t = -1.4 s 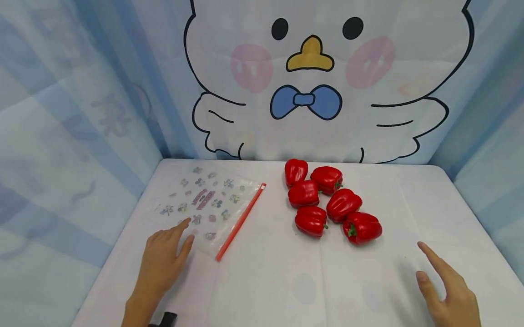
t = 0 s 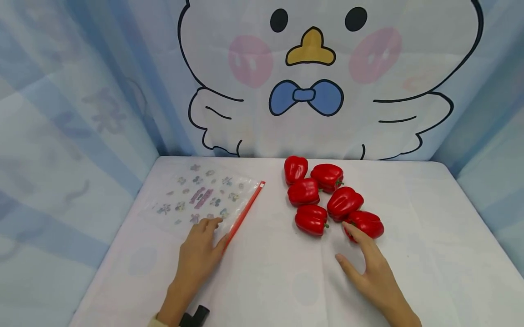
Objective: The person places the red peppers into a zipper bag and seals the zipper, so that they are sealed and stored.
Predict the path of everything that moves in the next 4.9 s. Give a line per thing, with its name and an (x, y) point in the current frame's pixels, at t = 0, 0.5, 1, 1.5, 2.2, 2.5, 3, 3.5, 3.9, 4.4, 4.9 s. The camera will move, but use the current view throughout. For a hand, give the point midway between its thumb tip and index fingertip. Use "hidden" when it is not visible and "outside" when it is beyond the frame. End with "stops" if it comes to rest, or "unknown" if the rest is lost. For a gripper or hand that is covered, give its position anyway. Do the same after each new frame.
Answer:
red bell pepper: (311, 220) (311, 220) (311, 220) (311, 220) (309, 219) (302, 221) (289, 222) (281, 221) (273, 221) (263, 220) (255, 213)
right hand: (341, 239) (327, 229) (321, 226) (317, 223) (315, 221) (310, 223) (297, 223) (289, 222) (281, 222) (272, 220) (264, 214)

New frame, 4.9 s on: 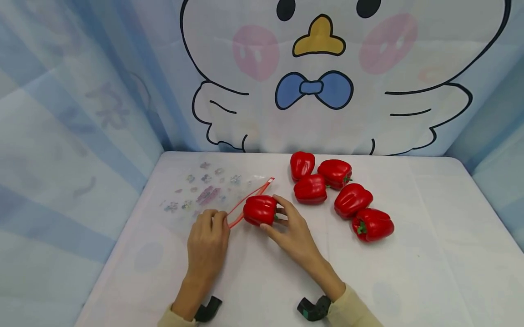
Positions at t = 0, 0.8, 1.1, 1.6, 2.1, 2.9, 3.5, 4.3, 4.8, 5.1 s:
clear zipper bag with red zip: (208, 199) (210, 203) (208, 203) (205, 203) (204, 204) (203, 204) (202, 206) (202, 208) stops
red bell pepper: (260, 210) (253, 214) (248, 213) (244, 208) (240, 204) (235, 200) (232, 200) stops
left hand: (226, 216) (234, 219) (234, 219) (236, 221) (237, 221) (238, 221) (235, 221) (237, 224) (240, 224) (241, 224)
right hand: (269, 211) (261, 214) (255, 213) (250, 209) (246, 204) (242, 200) (242, 202) (255, 205) (267, 202) (279, 197)

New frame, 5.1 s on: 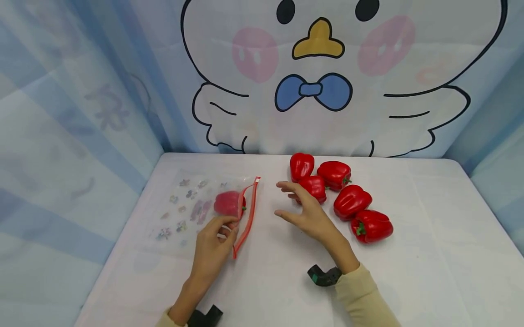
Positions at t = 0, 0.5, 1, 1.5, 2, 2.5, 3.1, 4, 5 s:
red bell pepper: (310, 190) (310, 190) (309, 191) (309, 191) (305, 191) (289, 193) (268, 203) (250, 216) (238, 220)
right hand: (278, 198) (307, 182) (310, 187) (312, 190) (310, 191) (296, 191) (276, 201) (259, 213) (248, 217)

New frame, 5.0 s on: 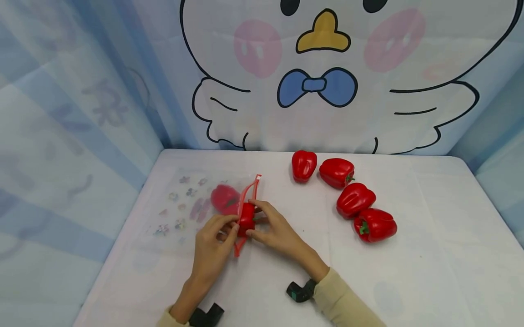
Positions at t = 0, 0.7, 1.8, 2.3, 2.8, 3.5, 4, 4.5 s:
red bell pepper: (240, 219) (235, 219) (220, 218) stops
right hand: (250, 216) (244, 218) (239, 225) (248, 222) (265, 211) (297, 171) (302, 162) (299, 165)

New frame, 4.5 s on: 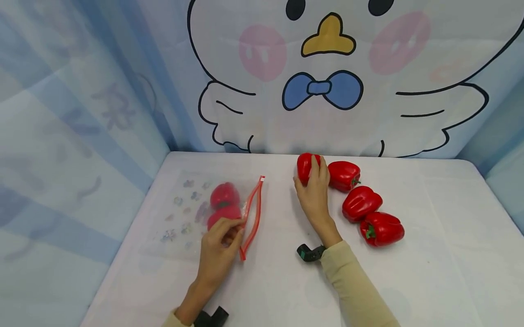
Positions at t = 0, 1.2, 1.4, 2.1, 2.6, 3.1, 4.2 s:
red bell pepper: (309, 168) (303, 169) (299, 170) (290, 181) (277, 197) (272, 205) (251, 200)
right hand: (304, 168) (304, 171) (303, 171) (301, 174) (287, 190) (281, 197) (265, 194)

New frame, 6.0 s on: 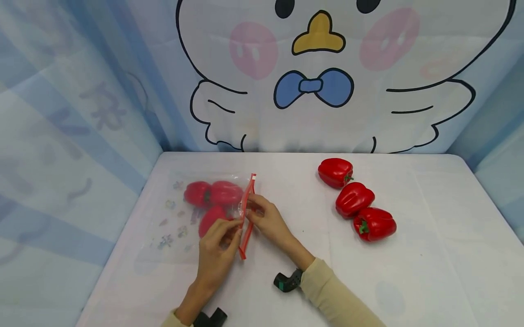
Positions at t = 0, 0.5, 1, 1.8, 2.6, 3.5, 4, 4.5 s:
red bell pepper: (335, 173) (335, 173) (335, 173) (335, 173) (335, 173) (333, 172) (326, 170) (308, 175)
right hand: (247, 203) (255, 200) (285, 182) (317, 166) (342, 163) (340, 171) (333, 169) (317, 173)

